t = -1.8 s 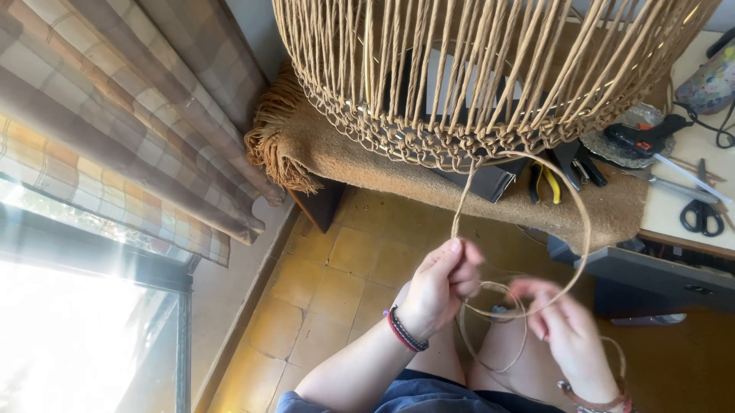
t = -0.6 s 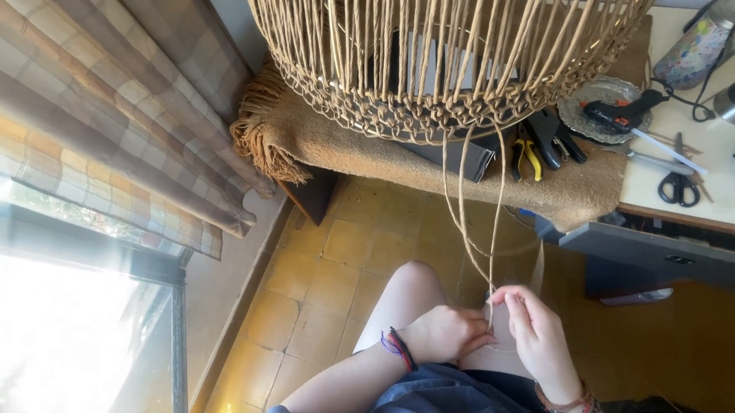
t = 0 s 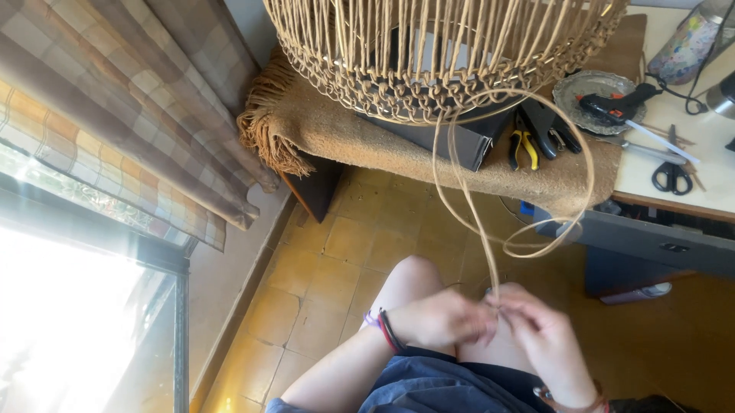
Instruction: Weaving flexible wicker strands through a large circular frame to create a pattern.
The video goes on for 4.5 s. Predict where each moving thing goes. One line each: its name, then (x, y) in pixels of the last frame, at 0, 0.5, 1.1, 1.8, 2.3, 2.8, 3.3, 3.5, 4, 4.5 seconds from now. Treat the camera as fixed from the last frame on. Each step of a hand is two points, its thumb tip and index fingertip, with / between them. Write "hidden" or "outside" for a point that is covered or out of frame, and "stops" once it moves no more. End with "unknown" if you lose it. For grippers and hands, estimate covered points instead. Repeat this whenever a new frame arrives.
long tan wicker strand: (488, 247) (478, 232) (468, 210) (473, 150) (451, 144) (468, 137) (468, 140) (472, 138) (469, 166) (488, 178)
left hand: (491, 324)/(483, 344) (483, 331)/(464, 343) (468, 286)/(438, 299) (454, 141)/(474, 156) (430, 154)/(448, 166) (456, 172)/(461, 141) (454, 172)/(460, 139) (466, 170)/(473, 142) (457, 138)/(483, 127) (470, 124)/(487, 133)
right hand: (503, 313)/(489, 306) (499, 289)/(470, 276) (480, 254)/(464, 273) (474, 152)/(467, 143) (470, 145)/(470, 144) (480, 126)/(483, 125) (474, 117)/(478, 129) (473, 118)/(479, 132) (524, 135)/(504, 132) (521, 93)/(506, 106)

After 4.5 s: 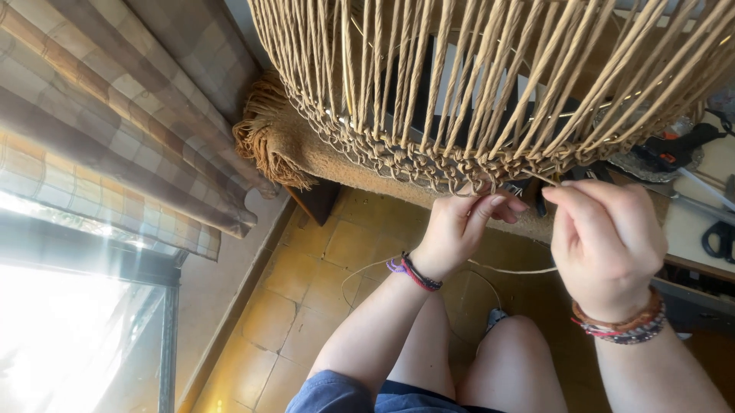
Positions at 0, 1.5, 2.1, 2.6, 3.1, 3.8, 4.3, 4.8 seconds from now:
long tan wicker strand: (517, 271) (480, 262) (519, 296) (507, 299) (472, 282) (524, 291) (477, 290) (482, 268)
left hand: (499, 194)/(518, 205) (475, 337)/(512, 276) (525, 375)/(504, 408) (509, 383)/(503, 391) (469, 285)/(501, 284) (493, 378)/(508, 377) (435, 350)/(456, 362) (467, 303)/(494, 309)
right hand: (573, 180)/(551, 191) (503, 392)/(511, 408) (539, 361)/(508, 335) (526, 389)/(513, 404) (510, 404)/outside (533, 350)/(514, 368) (577, 337)/(545, 346) (496, 366)/(504, 384)

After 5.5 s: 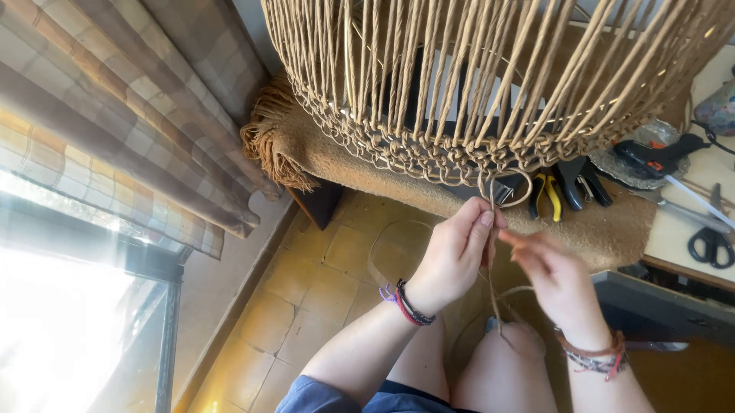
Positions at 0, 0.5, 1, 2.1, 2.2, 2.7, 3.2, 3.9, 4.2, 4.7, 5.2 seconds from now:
long tan wicker strand: (494, 218) (483, 198) (484, 198) (521, 194) (523, 193) (516, 243) (515, 233) (512, 210) (510, 202) (528, 250) (528, 277)
left hand: (487, 213)/(500, 229) (459, 207)/(467, 222) (456, 178)/(479, 191) (518, 206)/(521, 202) (519, 207)/(521, 209) (500, 176)/(500, 173) (519, 182)/(528, 192) (521, 200)/(527, 208) (509, 212)/(512, 187) (529, 321)/(527, 311) (538, 377)/(528, 393)
right hand: (517, 256)/(504, 234) (524, 186)/(522, 188) (511, 188)/(513, 192) (515, 179)/(503, 151) (514, 175)/(509, 171) (519, 188)/(518, 195) (593, 202)/(574, 181) (545, 166)/(537, 163) (512, 198)/(529, 190) (549, 296)/(523, 286) (553, 328)/(526, 305)

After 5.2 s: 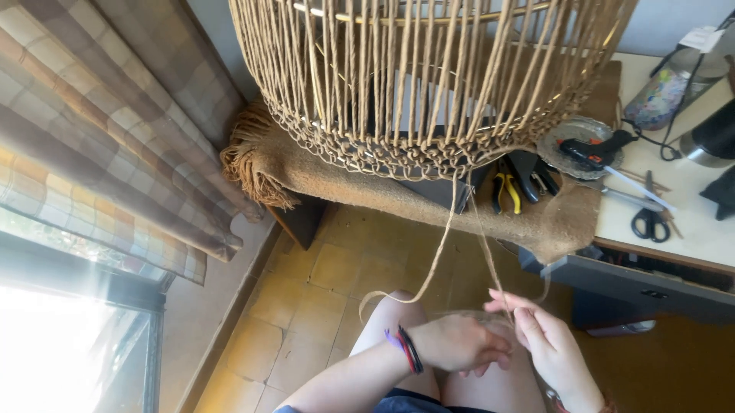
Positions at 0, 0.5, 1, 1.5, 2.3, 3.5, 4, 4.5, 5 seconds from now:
long tan wicker strand: (491, 266) (479, 268) (475, 276) (466, 255) (484, 270) (475, 189) (457, 181) (468, 190) (467, 191)
left hand: (507, 355)/(502, 373) (488, 365)/(499, 367) (490, 302)/(512, 281) (469, 274)/(490, 294) (460, 348)/(480, 353) (465, 199)/(481, 216) (447, 198)/(450, 190) (467, 218)/(472, 193) (471, 221)/(484, 193)
right hand: (518, 310)/(494, 293) (519, 329)/(490, 321) (514, 351)/(513, 367) (510, 355)/(507, 373) (507, 316)/(476, 302) (489, 187)/(478, 190) (481, 192)/(473, 193) (481, 180)/(481, 181) (483, 169)/(486, 180)

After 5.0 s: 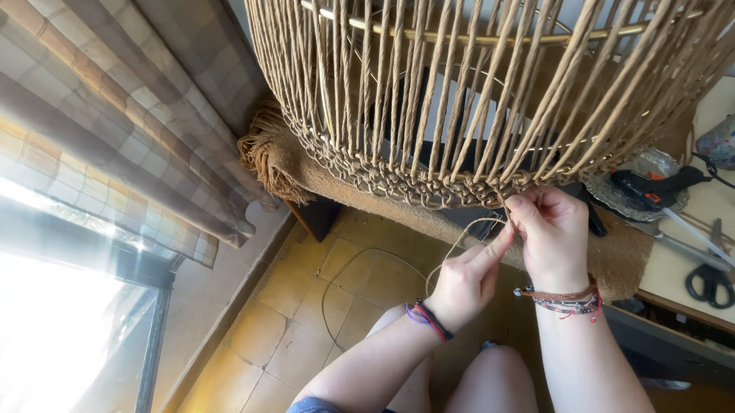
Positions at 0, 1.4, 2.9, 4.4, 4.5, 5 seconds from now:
long tan wicker strand: (494, 220) (419, 254) (436, 275) (455, 305) (452, 306) (434, 294)
large round woven wicker frame: (477, 92) (425, 73) (451, 86) stops
left hand: (494, 257)/(514, 229) (423, 215)/(431, 171) (422, 298)/(436, 325) (448, 390)/outside (444, 389)/(440, 390) (423, 328)/(457, 320)
right hand: (516, 196)/(519, 211) (494, 214)/(481, 218) (479, 358)/(466, 359) (478, 361)/(452, 348) (461, 366)/(451, 389) (449, 402)/outside

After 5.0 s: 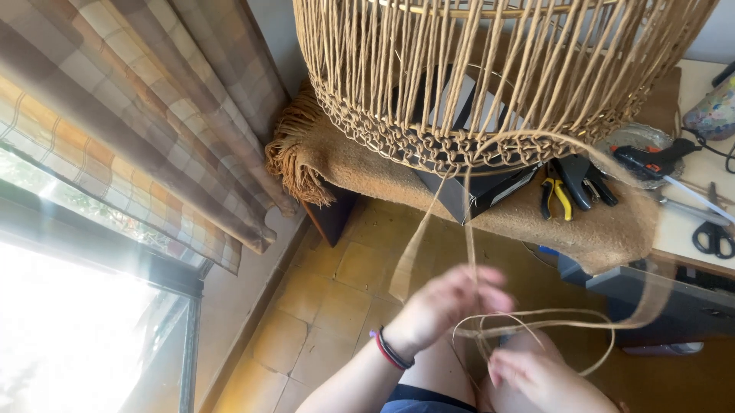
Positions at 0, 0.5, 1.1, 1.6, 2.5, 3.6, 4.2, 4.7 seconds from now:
long tan wicker strand: (473, 264) (442, 253) (468, 257) (468, 237) (460, 186) (476, 196) (500, 235) (477, 189)
left hand: (474, 286)/(502, 280) (445, 266)/(461, 277) (451, 343)/(461, 353) (456, 328)/(438, 324) (439, 200)/(446, 220) (475, 209)/(481, 193) (486, 187)/(499, 204) (475, 191)/(473, 208)
right hand: (493, 364)/(500, 386) (504, 375)/(503, 388) (479, 306)/(451, 306) (478, 271)/(454, 284) (498, 187)/(490, 192) (482, 180)/(486, 179) (558, 196)/(539, 163) (496, 171)/(494, 167)

